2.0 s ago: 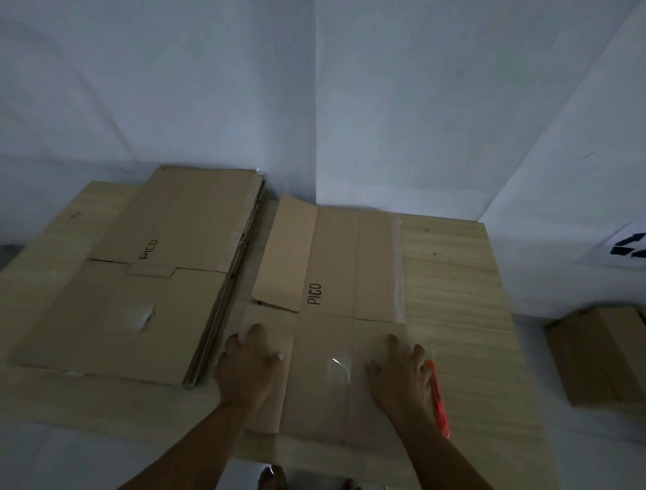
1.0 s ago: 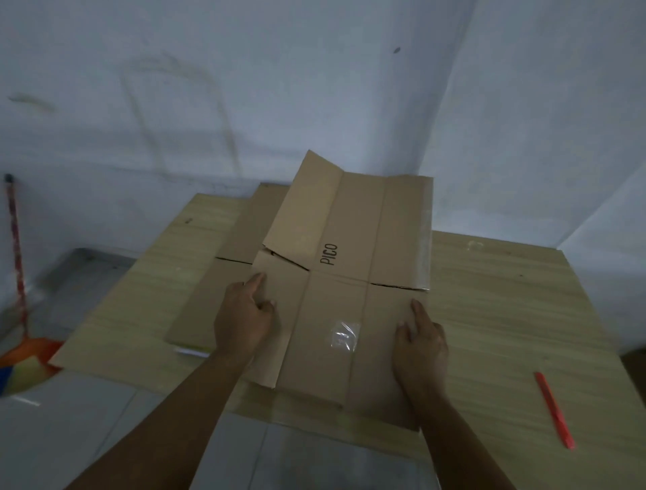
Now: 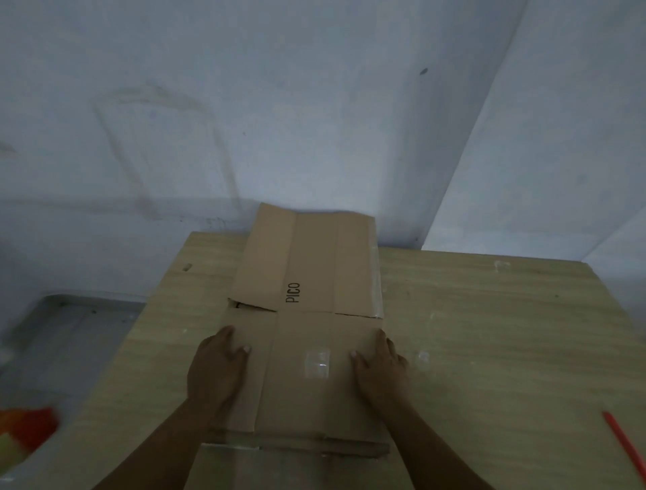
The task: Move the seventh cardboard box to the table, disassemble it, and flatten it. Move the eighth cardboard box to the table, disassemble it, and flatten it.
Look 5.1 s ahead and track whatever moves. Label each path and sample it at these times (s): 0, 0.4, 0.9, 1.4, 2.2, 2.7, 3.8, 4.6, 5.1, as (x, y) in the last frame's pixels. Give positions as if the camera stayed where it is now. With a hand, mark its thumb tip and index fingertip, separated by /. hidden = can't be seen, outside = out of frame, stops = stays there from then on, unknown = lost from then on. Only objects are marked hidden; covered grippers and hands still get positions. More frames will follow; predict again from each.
flattened PICO cardboard box: (305, 315) (304, 312) (305, 298) stops
left hand: (247, 346)/(230, 330) (331, 346)/(333, 332) (560, 479)/(547, 415) outside outside outside outside outside outside
right hand: (354, 349)/(383, 329) (412, 355)/(433, 346) outside outside outside outside outside outside outside

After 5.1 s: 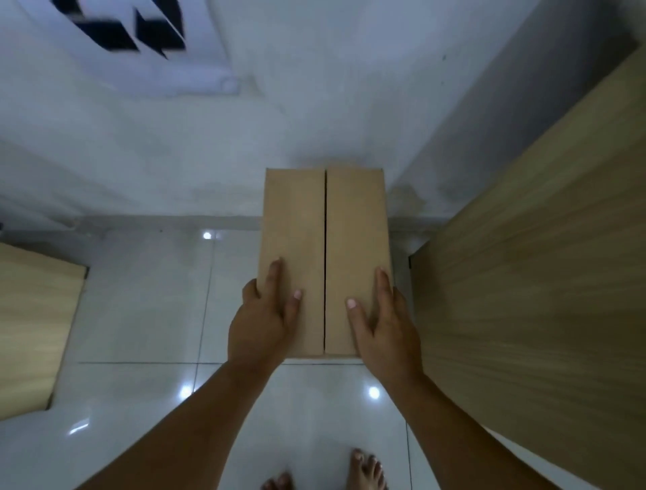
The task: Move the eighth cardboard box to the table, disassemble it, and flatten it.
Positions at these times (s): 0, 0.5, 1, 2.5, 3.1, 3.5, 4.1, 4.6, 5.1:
cardboard box with black printed inner flaps: (325, 263) (277, 296) outside hidden hidden outside outside outside outside
left hand: (297, 290)/(273, 259) (74, 462)/(44, 321) unknown
right hand: (352, 301)/(381, 265) outside/(407, 349) unknown

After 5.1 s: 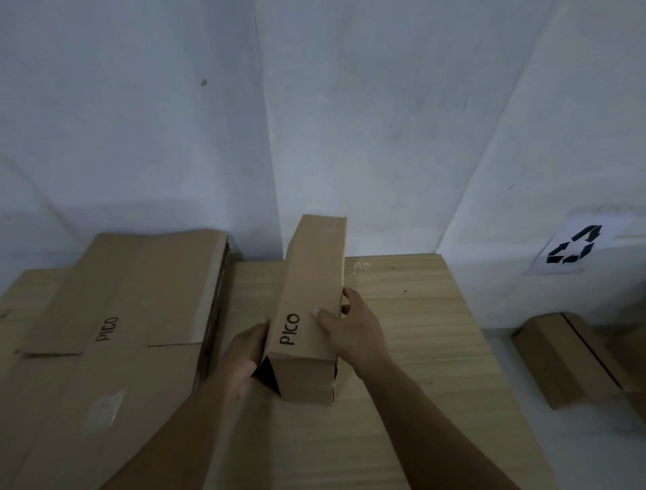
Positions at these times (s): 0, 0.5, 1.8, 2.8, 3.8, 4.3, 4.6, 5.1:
cardboard box with black printed inner flaps: (309, 305) (305, 303) (316, 321) (320, 323) (320, 319) stops
red utility knife: (429, 434) (429, 434) (432, 419) (352, 406) (342, 399) (341, 398) (344, 398) (365, 391)
left hand: (267, 316)/(283, 332) (358, 343)/(310, 292) (274, 365)/(265, 332) (295, 379)/(283, 345) (289, 372)/(289, 375) (293, 372)/(290, 375) (295, 370)/(292, 368) (299, 372)/(292, 361)
right hand: (313, 307)/(336, 288) (350, 335)/(342, 327) (436, 443)/(443, 415) (349, 420)/(355, 410) (339, 414)/(344, 404) (338, 409)/(344, 403) (342, 406)/(348, 407) (367, 400)/(374, 398)

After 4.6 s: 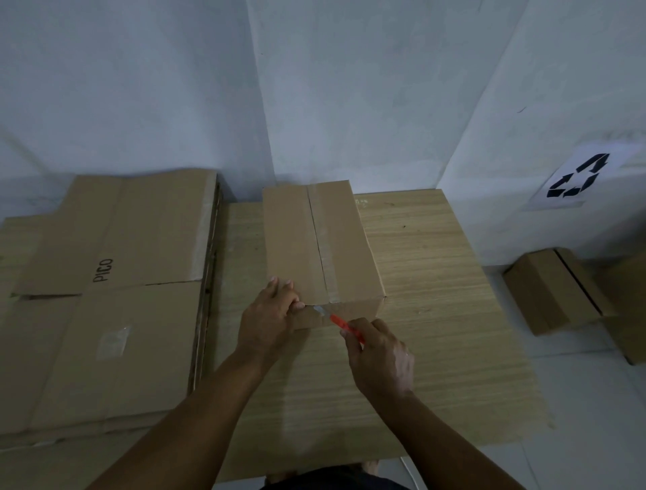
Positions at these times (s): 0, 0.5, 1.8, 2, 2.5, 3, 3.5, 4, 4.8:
cardboard box with black printed inner flaps: (321, 253) (322, 251) (319, 243) (318, 243) (318, 242) (320, 240) (329, 254) (320, 289) (318, 300)
red utility knife: (345, 326) (365, 319) (320, 194) (313, 189) (309, 192) (330, 271) (341, 312) (360, 262) (321, 205)
left hand: (297, 300)/(294, 300) (301, 302)/(294, 294) (299, 268)/(297, 250) (298, 268)/(297, 251) (298, 268)/(296, 252) (296, 265)/(294, 249) (301, 273)/(298, 255) (292, 318)/(292, 300) (284, 220)/(280, 213)
right hand: (344, 331)/(350, 331) (368, 324)/(375, 323) (332, 206)/(322, 191) (323, 200)/(313, 189) (314, 199)/(313, 197) (332, 277)/(336, 280) (348, 325)/(341, 307) (374, 272)/(365, 260) (329, 195)/(323, 200)

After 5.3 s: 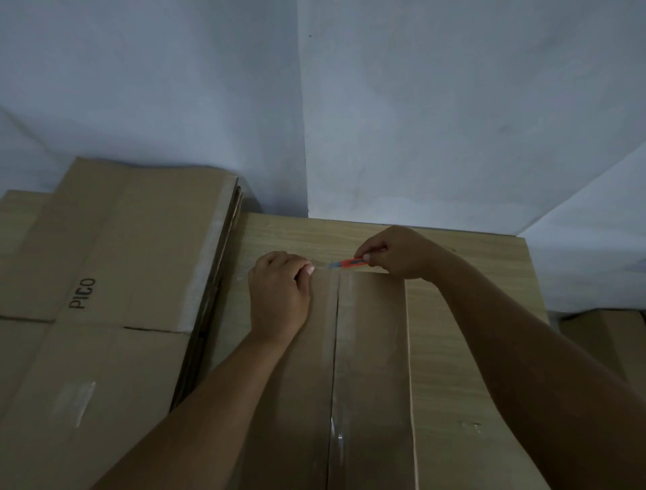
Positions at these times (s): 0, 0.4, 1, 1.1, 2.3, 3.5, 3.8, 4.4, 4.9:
cardboard box with black printed inner flaps: (333, 376) (334, 377) (336, 377) (337, 378) (331, 385) (338, 388) (338, 360) (368, 354) (373, 360)
red utility knife: (351, 263) (349, 259) (347, 261) (343, 261) (417, 276) outside stops
left hand: (306, 266)/(308, 267) (307, 268)/(308, 270) (310, 269)/(312, 271) (311, 269)/(313, 272) (312, 269)/(310, 254) (303, 450)/(303, 410) (309, 404)/(308, 370) (326, 409)/(313, 363) (353, 420)/(327, 357)
right hand: (366, 256)/(356, 256) (363, 249)/(352, 253) (355, 249)/(345, 255) (351, 246)/(340, 253) (431, 283)/(415, 263) (443, 459)/(454, 436) (323, 444)/(358, 397) (431, 441)/(467, 402) (380, 459)/(410, 388)

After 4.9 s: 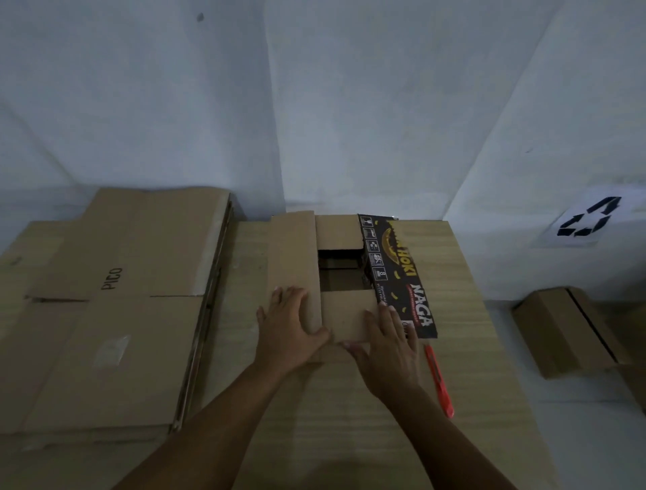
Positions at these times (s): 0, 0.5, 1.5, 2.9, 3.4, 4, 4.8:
cardboard box with black printed inner flaps: (338, 283) (322, 280) (330, 290) (325, 316) (330, 314) (324, 308) (245, 292)
left hand: (328, 325)/(307, 289) (229, 325)/(228, 307) (272, 317)/(264, 298) (286, 316)/(263, 282) (283, 315)/(263, 281) (218, 325)/(221, 312) (184, 313)/(196, 292)
right hand: (348, 339)/(368, 308) (348, 333)/(372, 311) (349, 290)/(349, 285) (343, 238)/(339, 234) (323, 252)/(330, 222) (282, 318)/(289, 287) (237, 287)/(251, 255)

